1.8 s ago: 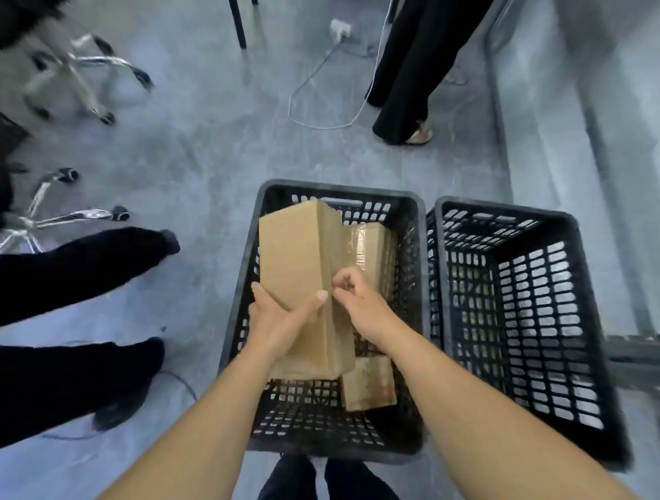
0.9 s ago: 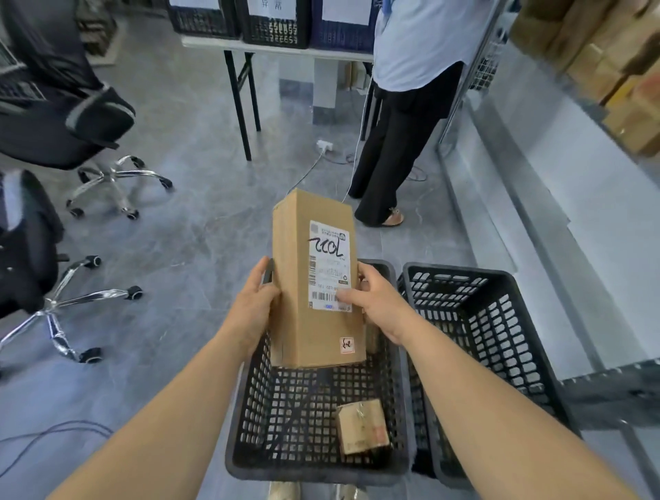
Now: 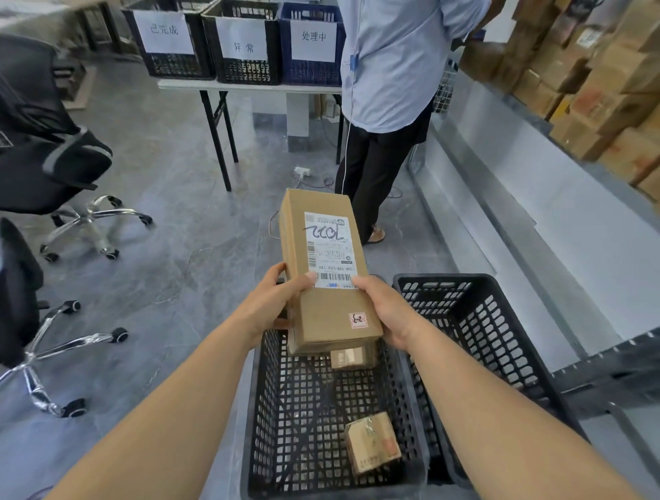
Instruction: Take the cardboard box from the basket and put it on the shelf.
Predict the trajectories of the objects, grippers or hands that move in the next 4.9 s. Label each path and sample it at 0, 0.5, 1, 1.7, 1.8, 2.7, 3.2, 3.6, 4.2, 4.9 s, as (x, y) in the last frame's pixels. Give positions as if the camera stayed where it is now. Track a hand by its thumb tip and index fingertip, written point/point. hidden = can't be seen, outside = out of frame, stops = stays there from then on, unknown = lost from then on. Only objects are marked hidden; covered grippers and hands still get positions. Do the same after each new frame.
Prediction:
tall cardboard box marked 7022: (328, 270) (375, 247) (455, 255) outside outside hidden hidden hidden hidden hidden
left hand: (313, 274)/(297, 264) (318, 257)/(320, 244) (407, 265)/(383, 221) outside outside unknown
right hand: (350, 277)/(342, 281) (388, 263)/(380, 259) (480, 292)/(470, 282) outside outside unknown

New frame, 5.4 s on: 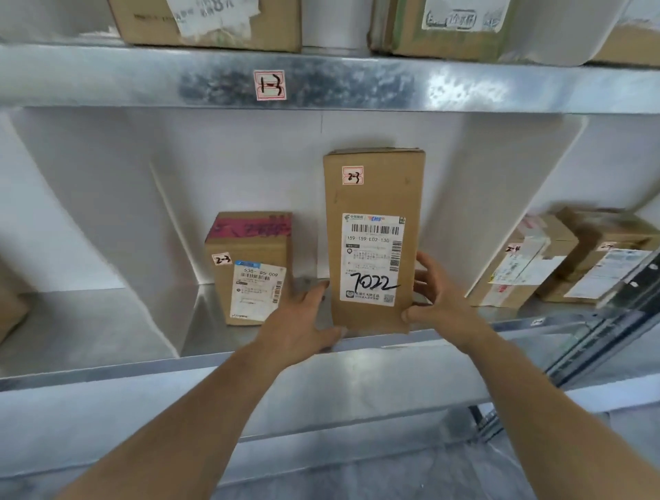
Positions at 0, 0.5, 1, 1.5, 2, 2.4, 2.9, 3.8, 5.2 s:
tall cardboard box marked 7022: (372, 242) (368, 251) (370, 259) (370, 259) (370, 259) hidden hidden hidden hidden
left hand: (347, 327)/(330, 279) (357, 303)/(341, 289) (353, 330)/(331, 294) (236, 431)/(197, 380) outside unknown
right hand: (401, 320)/(404, 254) (399, 313)/(394, 266) (407, 319)/(421, 271) (292, 409)/(296, 361) outside outside unknown

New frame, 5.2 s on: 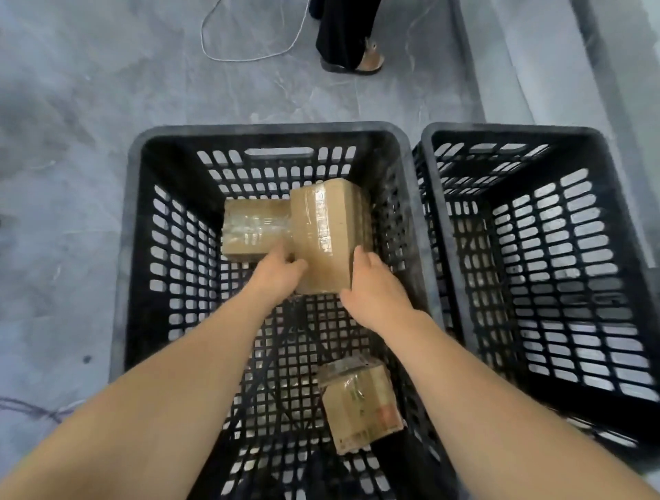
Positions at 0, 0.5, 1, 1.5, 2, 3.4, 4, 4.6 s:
medium cardboard box with 1-1 sticker: (330, 235) (324, 252) (291, 201) hidden hidden hidden hidden hidden
left hand: (303, 264)/(295, 244) (275, 265)/(282, 243) (306, 309)/(197, 157) unknown
right hand: (344, 285)/(358, 238) (328, 302)/(354, 249) unknown

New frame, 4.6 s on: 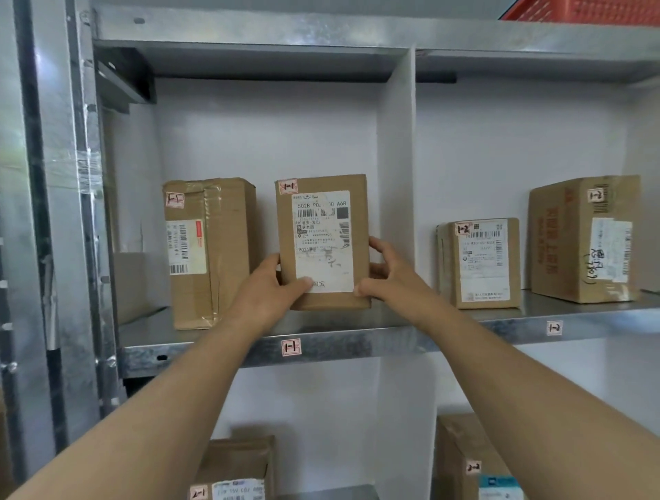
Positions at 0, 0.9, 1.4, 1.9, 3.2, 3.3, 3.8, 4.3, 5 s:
medium cardboard box with 1-1 sticker: (323, 242) (329, 265) stops
left hand: (311, 276)/(296, 255) (316, 310)/(281, 266) outside unknown
right hand: (351, 291)/(363, 238) (378, 317)/(374, 273) outside unknown

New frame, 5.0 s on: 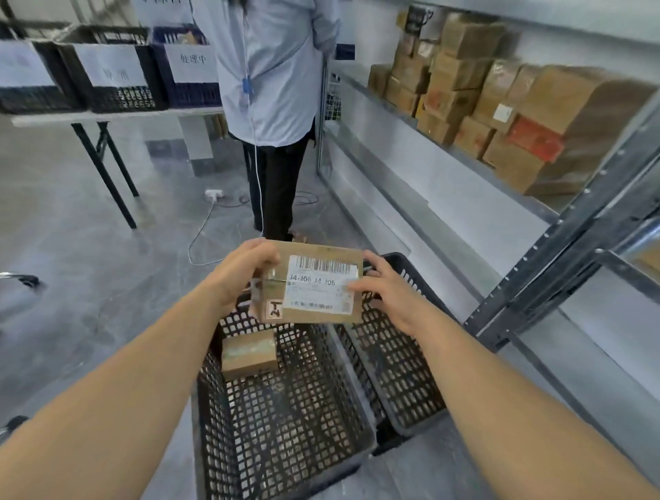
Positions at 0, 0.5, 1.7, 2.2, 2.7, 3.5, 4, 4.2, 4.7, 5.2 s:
small cardboard box labeled J4-J06: (309, 282) (361, 284) outside hidden outside outside outside outside outside outside
left hand: (283, 256)/(282, 252) (348, 229)/(334, 204) outside outside outside outside outside outside outside outside
right hand: (340, 285)/(356, 252) (389, 304)/(381, 267) outside unknown

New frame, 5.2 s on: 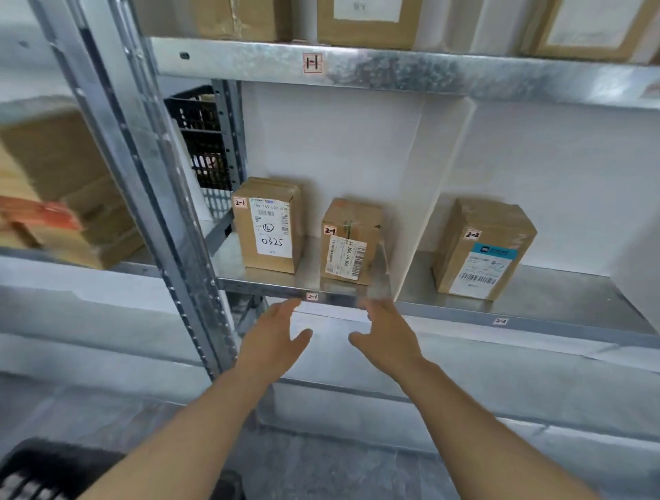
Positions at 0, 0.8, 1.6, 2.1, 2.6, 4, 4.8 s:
left hand: (311, 324)/(299, 294) outside unknown
right hand: (349, 331)/(355, 300) outside outside outside outside unknown

